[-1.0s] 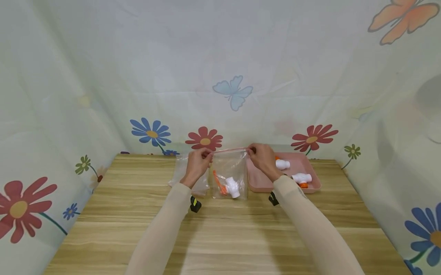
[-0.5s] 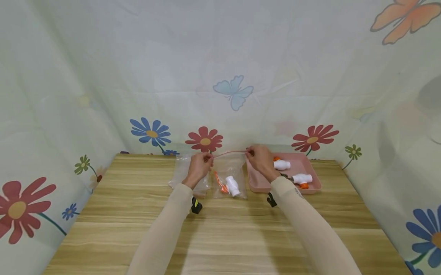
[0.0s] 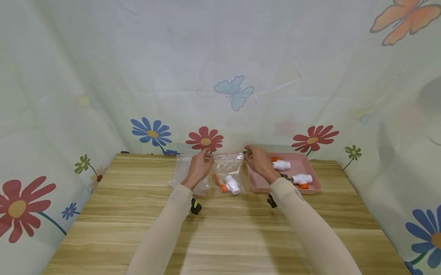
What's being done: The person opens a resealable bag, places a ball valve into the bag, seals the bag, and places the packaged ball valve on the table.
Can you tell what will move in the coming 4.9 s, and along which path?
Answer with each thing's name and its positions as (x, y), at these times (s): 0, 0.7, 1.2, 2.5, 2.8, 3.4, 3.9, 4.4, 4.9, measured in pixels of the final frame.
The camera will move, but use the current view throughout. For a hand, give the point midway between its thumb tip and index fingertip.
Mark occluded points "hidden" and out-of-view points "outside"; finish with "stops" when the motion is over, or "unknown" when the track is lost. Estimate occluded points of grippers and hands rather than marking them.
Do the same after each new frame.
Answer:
clear zip bag with red seal: (187, 173) (187, 173) (187, 173) (187, 173) (192, 175) (192, 175) (192, 175) (195, 174) (203, 174)
left hand: (216, 152) (217, 157) (215, 163) (201, 186) (199, 187) (196, 184) (196, 180) (197, 175) (207, 174)
right hand: (248, 150) (244, 151) (244, 159) (238, 184) (236, 190) (235, 194) (238, 190) (237, 188) (234, 184)

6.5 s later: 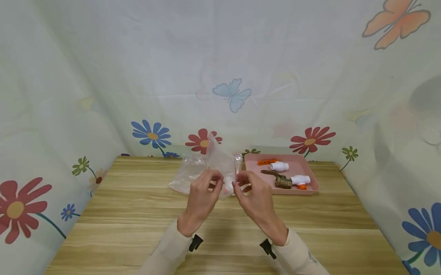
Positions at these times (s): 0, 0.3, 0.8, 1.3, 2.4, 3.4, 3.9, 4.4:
clear zip bag with red seal: (221, 167) (223, 167) (225, 166) (227, 165) (223, 188) (216, 191) stops
left hand: (226, 177) (224, 177) (218, 177) (215, 179) stops
right hand: (238, 179) (242, 179) (252, 176) (258, 176) (245, 185) (252, 175) (260, 166) (265, 164)

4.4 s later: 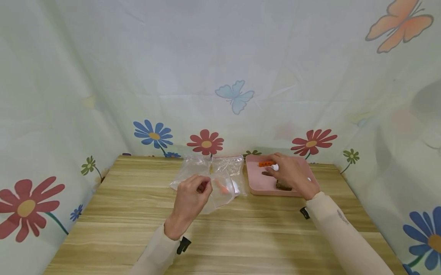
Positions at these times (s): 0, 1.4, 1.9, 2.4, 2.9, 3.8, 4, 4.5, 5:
brass ball valve: (283, 184) (278, 182) (273, 182) (276, 183) (279, 184) (286, 181) (284, 179) (280, 174) (274, 172)
right hand: (266, 165) (265, 172) (264, 176) (266, 180) (272, 172) (287, 167) (287, 165) (285, 159) (281, 157)

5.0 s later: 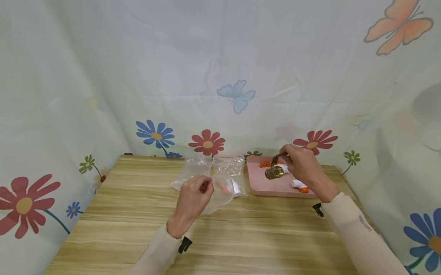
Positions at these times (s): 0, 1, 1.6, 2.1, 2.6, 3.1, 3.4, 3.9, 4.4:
clear zip bag with red seal: (218, 192) (218, 192) (219, 193) (220, 193) (222, 194) (224, 195) (224, 196) (225, 198) (226, 201)
brass ball valve: (274, 171) (261, 171) (251, 171) (241, 178) (237, 182) (233, 187) (232, 190) (230, 196) (230, 200)
left hand: (215, 182) (216, 182) (217, 181) (219, 181) (221, 180) (223, 180) (223, 180) (225, 181) (227, 183)
right hand: (282, 157) (274, 155) (267, 153) (256, 159) (250, 163) (245, 169) (241, 174) (235, 181) (233, 184)

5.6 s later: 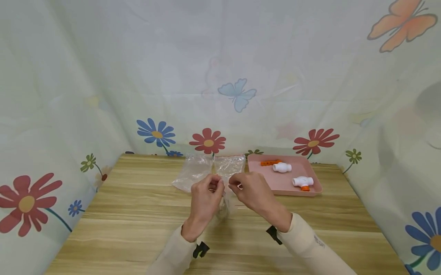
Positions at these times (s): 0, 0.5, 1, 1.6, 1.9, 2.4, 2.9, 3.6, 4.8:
clear zip bag with red seal: (225, 201) (224, 198) (223, 196) (223, 197) (226, 199) (232, 196) (232, 199) (235, 206) (234, 207)
brass ball valve: (223, 209) (218, 206) (216, 205) (218, 204) (222, 207) (239, 208) (235, 212) stops
left hand: (226, 180) (221, 176) (219, 173) (220, 174) (220, 174) (220, 175) (227, 179) (238, 191) (238, 192)
right hand: (232, 184) (241, 184) (234, 202) (236, 191) (238, 186) (244, 180) (243, 186) (242, 191) (239, 192)

